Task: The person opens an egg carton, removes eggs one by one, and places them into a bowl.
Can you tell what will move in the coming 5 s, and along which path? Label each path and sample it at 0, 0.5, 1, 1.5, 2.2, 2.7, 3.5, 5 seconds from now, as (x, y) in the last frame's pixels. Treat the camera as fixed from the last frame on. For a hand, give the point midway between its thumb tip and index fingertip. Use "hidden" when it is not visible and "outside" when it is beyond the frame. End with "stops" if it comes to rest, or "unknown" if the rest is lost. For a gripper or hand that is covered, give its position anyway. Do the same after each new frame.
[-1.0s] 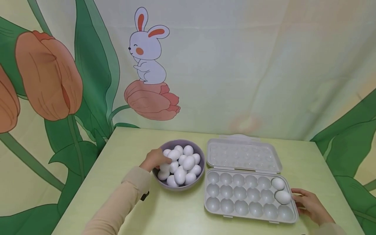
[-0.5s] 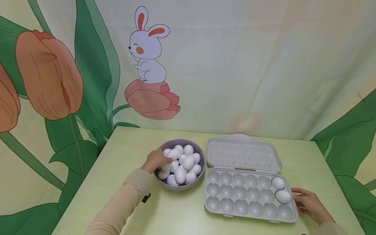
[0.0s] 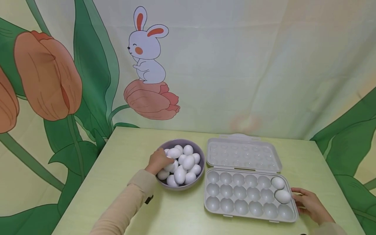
white egg: (283, 196) (283, 196) (283, 196) (283, 196) (283, 196) (285, 197) (285, 196) (202, 141)
left hand: (166, 153) (167, 153) (175, 141) (228, 152) (267, 183) (271, 187) (271, 185) (198, 141)

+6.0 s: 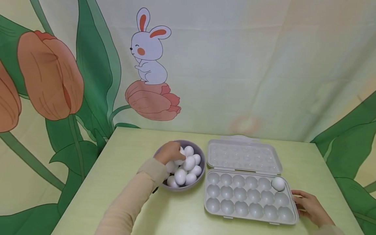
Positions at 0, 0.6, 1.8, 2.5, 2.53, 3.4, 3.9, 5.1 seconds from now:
white egg: (180, 152) (180, 153) (180, 160) stops
left hand: (177, 151) (177, 153) (177, 155) (177, 155) (177, 155) (226, 149) (251, 169) (260, 176)

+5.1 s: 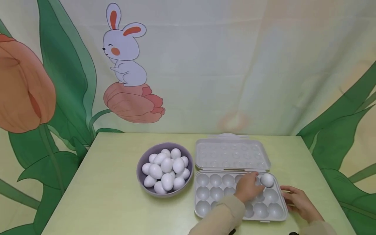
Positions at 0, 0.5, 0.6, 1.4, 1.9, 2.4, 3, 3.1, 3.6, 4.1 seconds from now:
left hand: (249, 174) (252, 174) (253, 174) (256, 177) (256, 176) (256, 175) (256, 175) (256, 175) (257, 174) (257, 172)

